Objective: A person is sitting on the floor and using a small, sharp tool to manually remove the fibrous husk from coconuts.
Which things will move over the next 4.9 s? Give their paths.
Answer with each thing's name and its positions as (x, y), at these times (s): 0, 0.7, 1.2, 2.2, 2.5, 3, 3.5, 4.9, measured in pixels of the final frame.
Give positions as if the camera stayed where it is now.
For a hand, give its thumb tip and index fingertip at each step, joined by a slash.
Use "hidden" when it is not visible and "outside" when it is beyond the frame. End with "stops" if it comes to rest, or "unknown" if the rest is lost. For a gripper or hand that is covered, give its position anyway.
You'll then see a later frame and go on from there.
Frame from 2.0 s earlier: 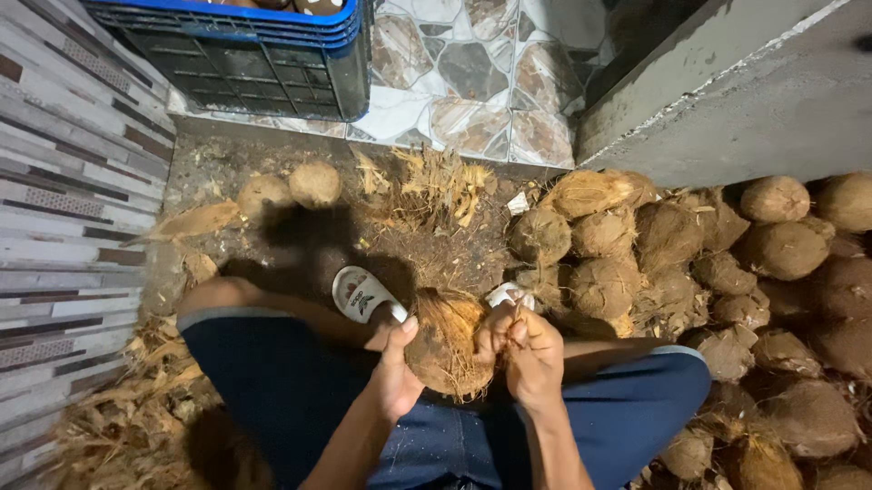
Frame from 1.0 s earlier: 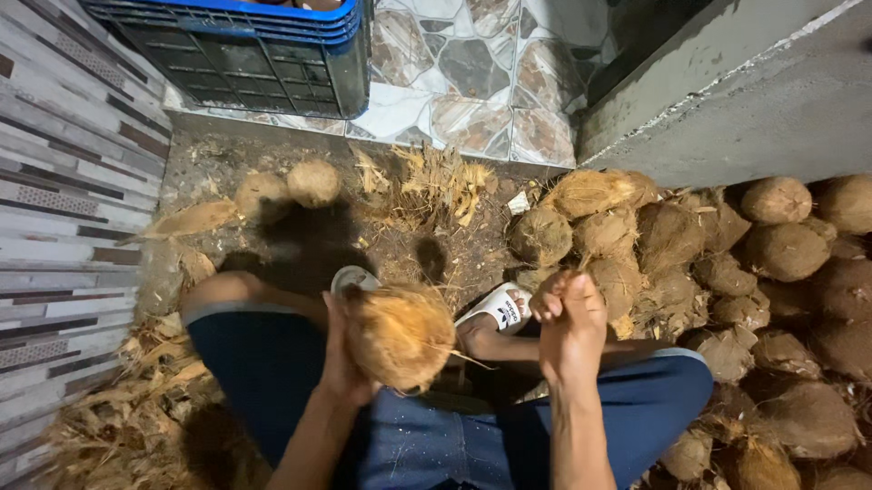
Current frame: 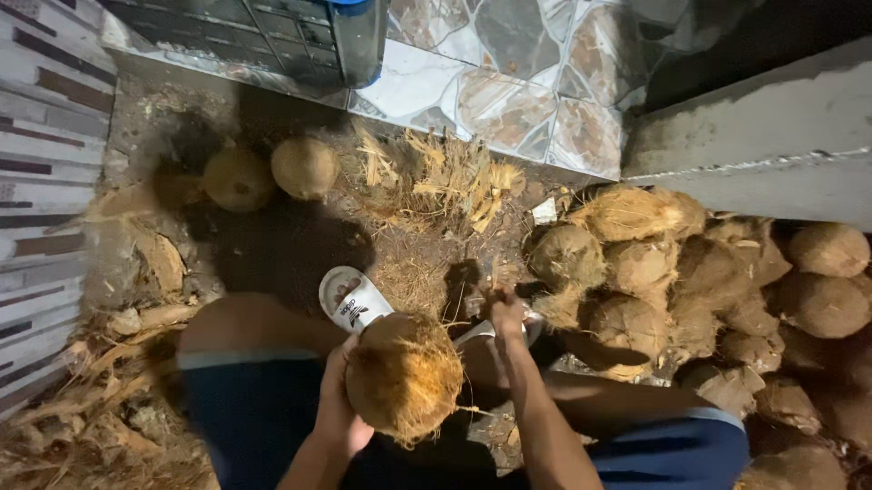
partly husked brown coconut: (403, 377) (386, 418) (402, 433) outside outside outside outside outside
thin strip of husk fiber: (493, 279) (511, 196) (508, 197) hidden hidden hidden hidden hidden
left hand: (352, 346)/(396, 329) (345, 387)/(338, 412) unknown
right hand: (486, 298)/(487, 288) (508, 219)/(524, 194) (500, 207)/(519, 201) outside/(530, 449) outside/(564, 484) outside outside outside

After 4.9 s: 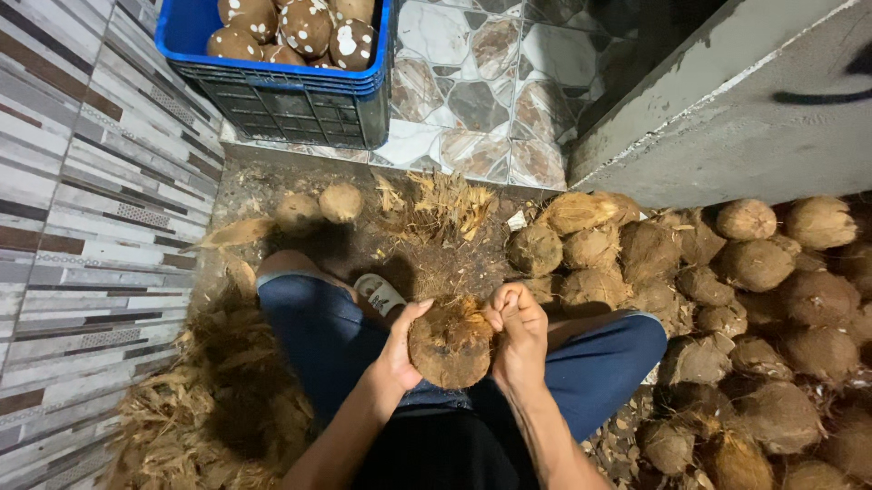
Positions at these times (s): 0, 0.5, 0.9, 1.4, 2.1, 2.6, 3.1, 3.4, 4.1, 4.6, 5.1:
partly husked brown coconut: (451, 343) (448, 341) (443, 341) (445, 344) (441, 344) (438, 338) (437, 344) (437, 345) (402, 349) (379, 307) (398, 262)
tuft of husk fiber: hidden hidden hidden hidden hidden hidden hidden (513, 283) (572, 288) (516, 279) (478, 302)
left hand: (463, 326)/(471, 314) (439, 306)/(451, 311) (432, 297)/(447, 301) (426, 302)/(437, 303) (425, 308)/(447, 304) (410, 318)/(422, 296) (413, 313)/(432, 289) (405, 291)/(420, 277) (408, 293)/(430, 283) (363, 292)/(392, 287) (380, 235)/(403, 244)
right hand: (514, 299)/(502, 316) (531, 296)/(512, 306) (494, 316)/(474, 330) (530, 296)/(516, 323) (528, 290)/(498, 310) (544, 284)/(516, 307) (511, 300)/(487, 316) (518, 292)/(493, 314) (631, 278)/(600, 281) (521, 279)/(507, 277) (480, 297)/(483, 296)

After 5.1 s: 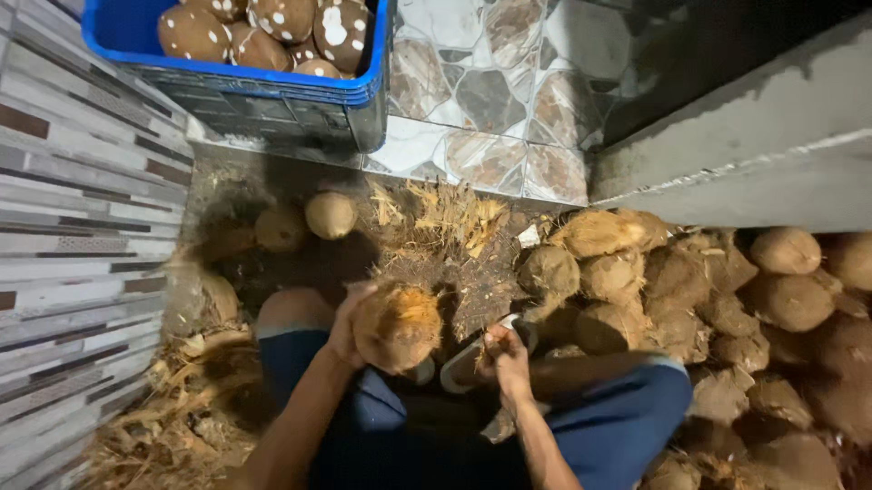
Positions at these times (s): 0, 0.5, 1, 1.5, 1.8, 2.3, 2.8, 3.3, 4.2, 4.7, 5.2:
partly husked brown coconut: (396, 327) (399, 313) (392, 301) (395, 312) (399, 331) (431, 421) (445, 444) (438, 432) stops
tuft of husk fiber: (486, 348) (483, 276) (488, 212) stops
left hand: (374, 294)/(402, 301) (370, 287)/(400, 282) (366, 277)/(399, 273) (370, 280)/(397, 281) (387, 288)/(400, 315) (418, 377)/(435, 366) (449, 383)/(454, 387) (431, 388)/(444, 381) (431, 385)/(451, 379) (427, 385)/(446, 383) (421, 389)/(447, 383)
right hand: (488, 341)/(492, 340) (479, 277)/(487, 273) (478, 235)/(477, 217) (467, 266)/(486, 245) (460, 340)/(463, 313) (463, 436)/(464, 424) (471, 458)/(468, 456) (486, 430)/(483, 432) (510, 417)/(492, 426) (467, 441)/(467, 427) (524, 405)/(506, 414)

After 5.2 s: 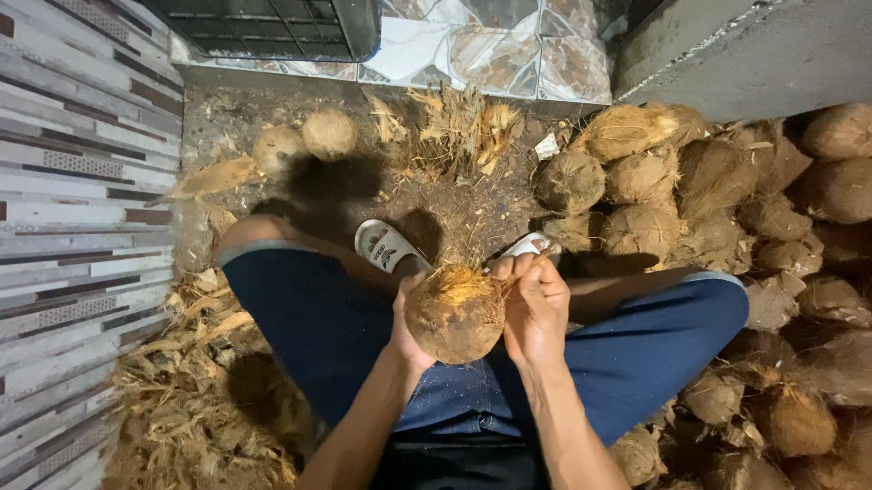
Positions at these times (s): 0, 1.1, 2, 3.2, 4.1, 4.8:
partly husked brown coconut: (455, 316) (404, 261) (412, 324) (405, 312) (447, 283) (465, 325)
small wisp of husk fiber: (510, 275) (502, 237) (498, 131) hidden hidden hidden
left hand: (429, 280)/(458, 277) (373, 227)/(403, 224) (382, 310)/(383, 317) (373, 304)/(367, 314) (398, 243)/(412, 265) (443, 287)/(477, 288)
right hand: (543, 271)/(523, 285) (499, 232)/(496, 236) (496, 155)/(500, 143) (455, 121)/(476, 102) (445, 336)/(495, 245) (502, 344)/(496, 303)

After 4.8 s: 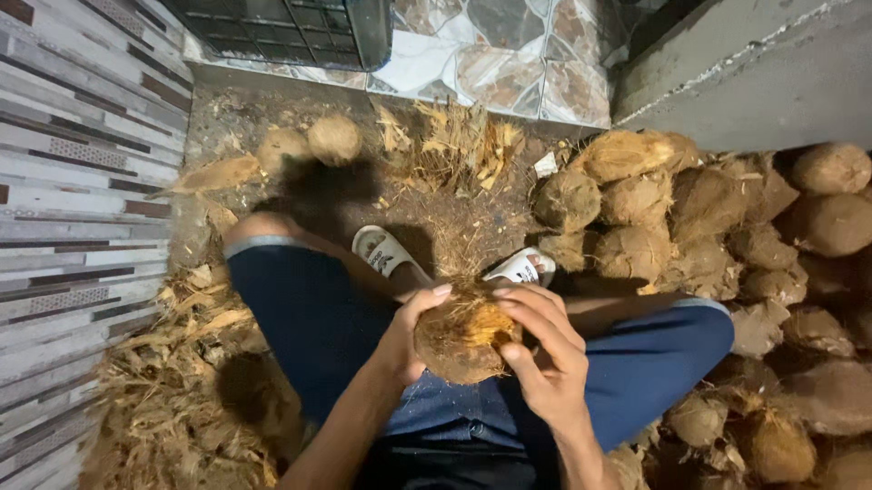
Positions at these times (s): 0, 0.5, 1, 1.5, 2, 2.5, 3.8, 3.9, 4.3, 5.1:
left hand: (445, 297)/(477, 299) (454, 303)/(482, 304) (440, 337)/(484, 299) (458, 298)/(481, 302) (442, 325)/(473, 308) (429, 343)/(472, 297) (439, 346)/(487, 311) (429, 346)/(488, 307) (483, 300)/(480, 307) (456, 333)/(482, 269)
right hand: (503, 356)/(499, 315) (469, 362)/(460, 351) (471, 356)/(461, 345) (484, 339)/(477, 343) (512, 322)/(509, 325) (483, 340)/(468, 327) (499, 347)/(489, 366) (501, 344)/(493, 365) (527, 321)/(506, 360) (539, 315)/(516, 351)

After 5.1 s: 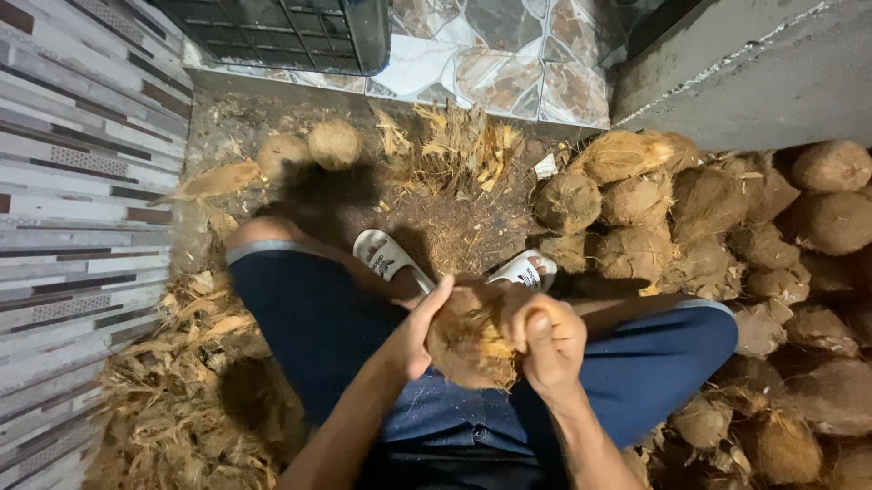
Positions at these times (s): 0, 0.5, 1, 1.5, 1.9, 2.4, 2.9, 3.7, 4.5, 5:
partly husked brown coconut: (476, 339) (475, 305) (471, 325) stops
left hand: (456, 337)/(482, 271) (483, 324)/(470, 261) (472, 309)/(476, 279) (474, 310)/(479, 283) (462, 294)/(469, 268) (469, 311)/(466, 270) (466, 312)/(470, 280) (473, 298)/(471, 277) (460, 285)/(466, 297) (473, 291)/(471, 280)
right hand: (540, 318)/(517, 354) (512, 343)/(490, 354) (491, 348)/(483, 368) (514, 350)/(499, 374) (517, 338)/(496, 306) (487, 345)/(481, 335) (483, 346)/(479, 338) (487, 317)/(490, 322) (477, 342)/(465, 314) (518, 307)/(499, 335)

